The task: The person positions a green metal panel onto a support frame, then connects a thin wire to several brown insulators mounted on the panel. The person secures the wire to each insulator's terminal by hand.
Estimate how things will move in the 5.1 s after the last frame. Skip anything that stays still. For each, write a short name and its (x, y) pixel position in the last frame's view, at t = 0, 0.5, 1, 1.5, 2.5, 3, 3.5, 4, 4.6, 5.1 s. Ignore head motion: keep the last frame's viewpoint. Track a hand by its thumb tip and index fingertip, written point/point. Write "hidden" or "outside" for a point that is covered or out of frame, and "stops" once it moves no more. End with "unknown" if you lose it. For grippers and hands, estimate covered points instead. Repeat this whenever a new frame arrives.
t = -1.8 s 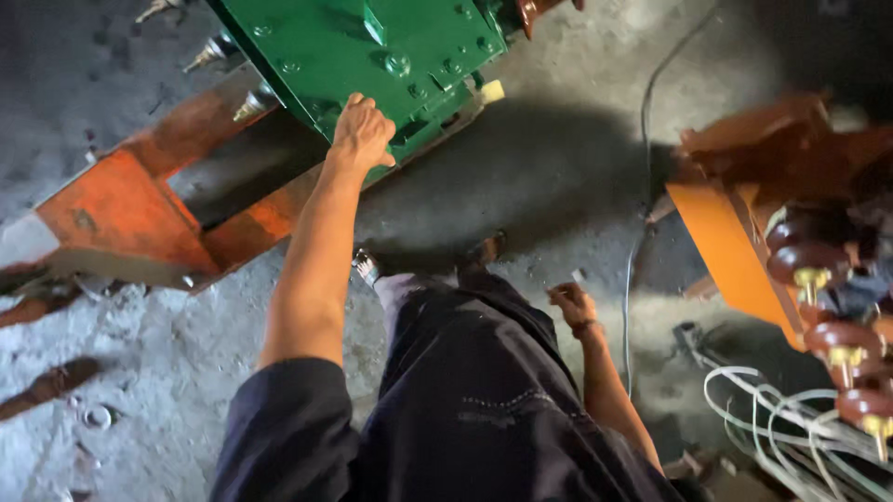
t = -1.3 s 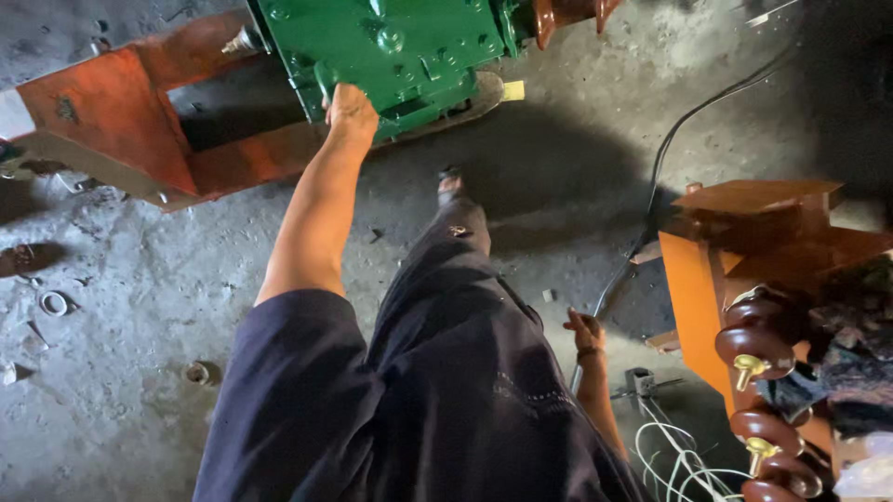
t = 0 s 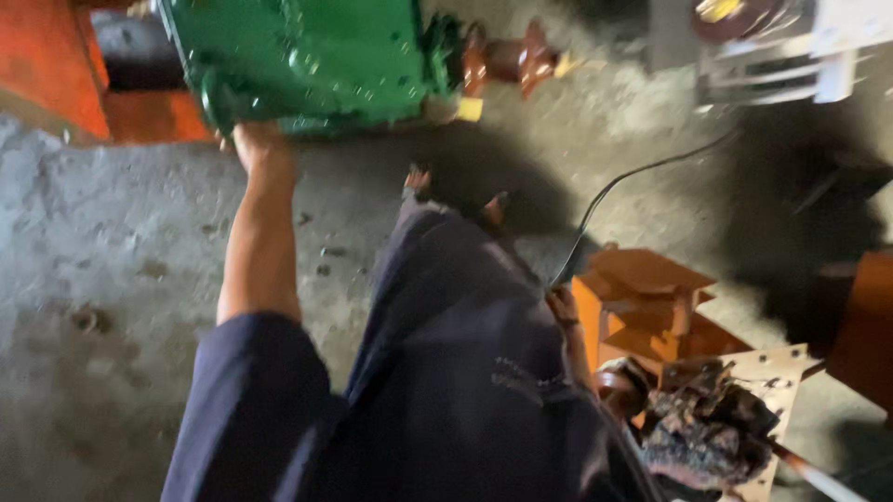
green metal transformer with brown insulators: (300, 56) outside stops
thin metal wire: hidden hidden hidden outside outside outside outside (614, 50) (589, 73) (611, 77)
left hand: (272, 141)/(265, 117) (442, 211)/(432, 207) (468, 180)/(458, 177) (754, 17)/(747, 8) outside outside outside (583, 59)/(579, 66) (578, 80)/(572, 73) (610, 90)/(606, 93)
right hand: (537, 272)/(540, 274) (567, 223)/(569, 226) (646, 181)/(640, 185) outside/(775, 1) outside outside outside (720, 52)/(729, 43) (621, 57)/(618, 48) (626, 59)/(632, 62)

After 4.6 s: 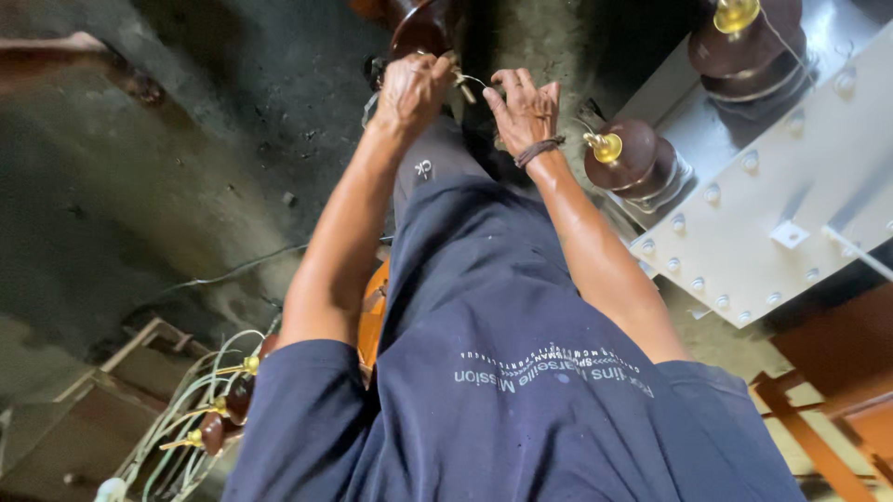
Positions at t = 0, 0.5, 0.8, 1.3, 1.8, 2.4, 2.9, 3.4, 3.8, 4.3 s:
thin metal wire: (470, 79) (491, 103) (502, 109) (506, 105) (506, 117) (506, 119) (518, 120) (514, 112) (500, 126) (523, 146)
left hand: (445, 74)/(448, 63) (465, 110)/(460, 109) (480, 103)/(476, 106) (488, 101)/(492, 109) (482, 109)/(493, 123) (470, 132)/(469, 126) (515, 96)/(521, 99) (494, 119)/(503, 115) (482, 121)/(494, 129) (468, 101)/(458, 103)
right hand: (487, 90)/(496, 81) (501, 98)/(508, 106) (505, 98)/(515, 103) (506, 100)/(516, 105) (508, 108)/(524, 121) (516, 112)/(534, 128) (529, 80)/(531, 78) (508, 47)/(539, 58) (496, 81)/(518, 104) (467, 133)/(460, 138)

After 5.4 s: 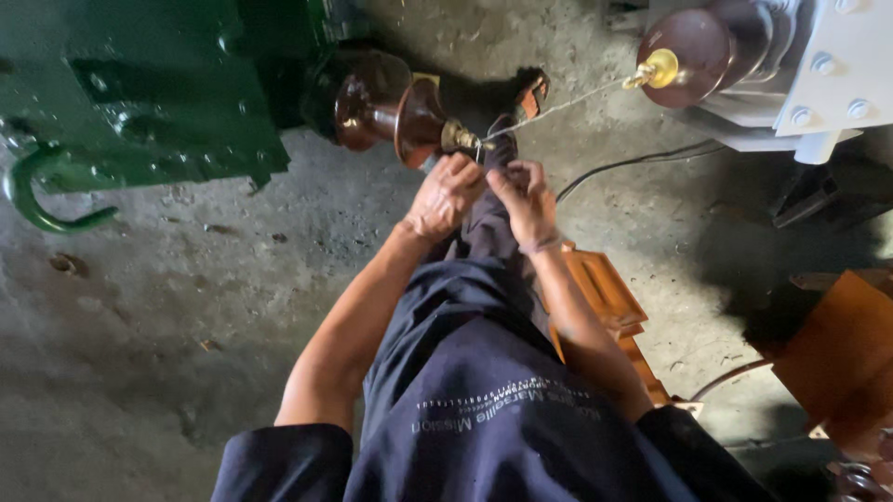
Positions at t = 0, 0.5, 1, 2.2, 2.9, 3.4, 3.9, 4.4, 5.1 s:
thin metal wire: (551, 110) (550, 112) (565, 95) (554, 104) (550, 100) (571, 94) (559, 88) (530, 97) (550, 96)
left hand: (478, 199)/(483, 186) (483, 214)/(485, 204) (469, 111)/(469, 115) (489, 114)/(479, 108) (461, 172)/(471, 147) (475, 149)/(481, 137) (484, 126)/(489, 115) (506, 101)/(503, 97) (503, 138)/(496, 111)
right hand: (504, 181)/(516, 170) (496, 199)/(484, 213) (499, 65)/(501, 58) (489, 95)/(495, 90) (469, 151)/(462, 162) (465, 120)/(468, 114) (507, 174)/(509, 176) (558, 201)/(565, 208) (600, 235)/(615, 242)

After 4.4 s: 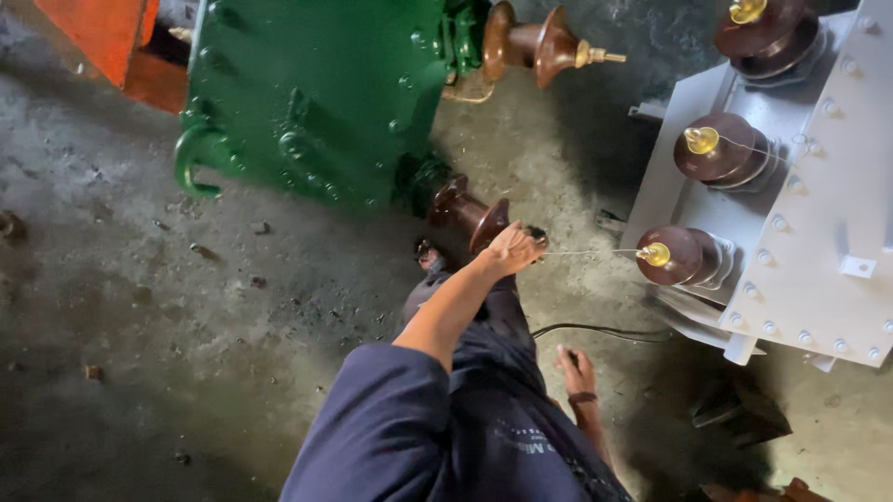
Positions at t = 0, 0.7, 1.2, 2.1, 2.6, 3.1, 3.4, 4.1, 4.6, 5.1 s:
thin metal wire: (754, 148) (754, 148) (751, 165) (656, 57) (627, 172) (610, 161) (601, 141) (644, 202) (672, 183) (617, 206)
left hand: (545, 249)/(544, 246) (529, 275)/(529, 254) (524, 263)/(524, 236) (631, 93)/(634, 82) (535, 179)/(551, 188) (535, 162)/(541, 168) (526, 125)/(533, 125) (598, 168)/(597, 149) (657, 165)/(653, 158) (666, 157)/(666, 152)
right hand: (557, 339)/(558, 347) (582, 380)/(590, 391) (786, 174)/(756, 180) (661, 76)/(644, 88) (657, 173)/(632, 176) (658, 134)/(633, 144) (649, 137)/(626, 146) (641, 182)/(619, 198) (651, 196)/(630, 210) (608, 167)/(596, 171)

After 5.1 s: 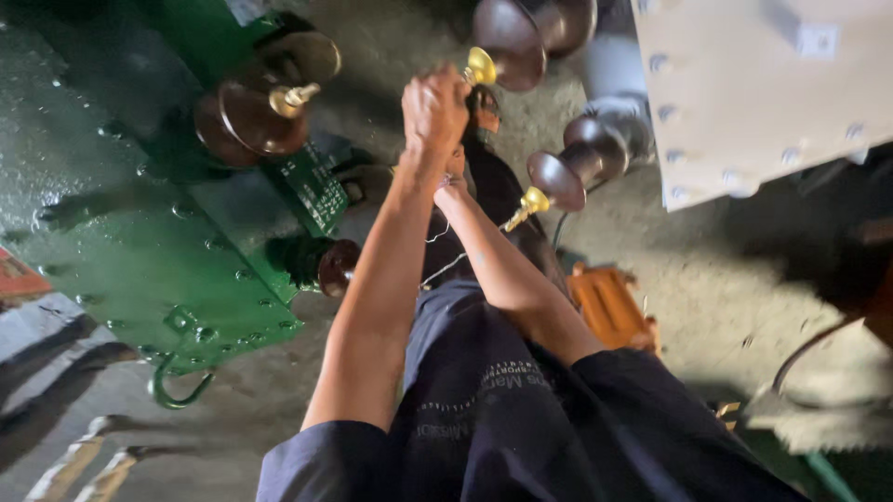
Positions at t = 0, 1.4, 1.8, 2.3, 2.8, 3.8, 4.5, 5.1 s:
thin metal wire: (446, 188) (338, 79) (349, 70) (329, 69) (329, 87) (407, 100) (411, 105) (340, 138)
left hand: (467, 74)/(461, 73) (248, 94)/(221, 64) (291, 93)/(280, 76) (287, 86)/(271, 77) (304, 110)/(296, 89) (313, 169)/(319, 177) (273, 169)/(241, 148) (314, 175)/(307, 156)
right hand: (439, 107)/(429, 125) (355, 58)/(382, 86) (367, 49)/(396, 74) (342, 59)/(380, 80) (340, 61)/(376, 85) (332, 102)/(360, 114) (313, 126)/(309, 116) (331, 99)/(381, 106)

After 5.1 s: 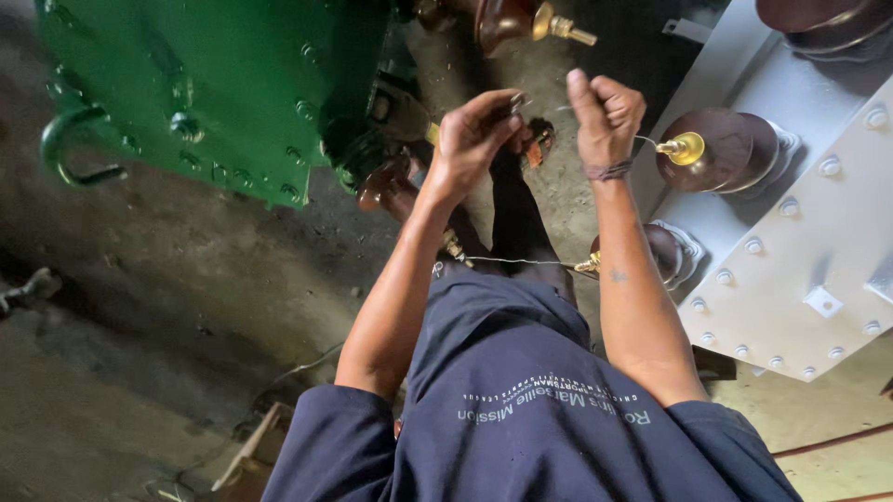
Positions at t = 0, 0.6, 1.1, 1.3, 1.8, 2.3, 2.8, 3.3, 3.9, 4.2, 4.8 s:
thin metal wire: (558, 109) (561, 105) (544, 115) (537, 108) (533, 78) (611, 129) (616, 124) (543, 73) (550, 41) (553, 57) (550, 44)
left hand: (514, 116)/(520, 95) (519, 112)/(526, 100) (530, 122)/(531, 114) (529, 118)/(521, 117) (511, 93)/(507, 80) (507, 91)/(509, 70) (485, 53)/(495, 43) (496, 42)/(518, 24) (531, 45)/(531, 28) (532, 45)/(534, 33) (538, 56)/(557, 43)
right hand: (578, 72)/(603, 117) (582, 73)/(601, 114) (523, 96)/(534, 93) (515, 93)/(533, 91) (535, 72)/(549, 87) (522, 92)/(524, 96) (514, 65)/(526, 51) (520, 24)/(531, 23) (554, 39)/(563, 45) (543, 56)/(559, 73) (544, 55)/(548, 78)

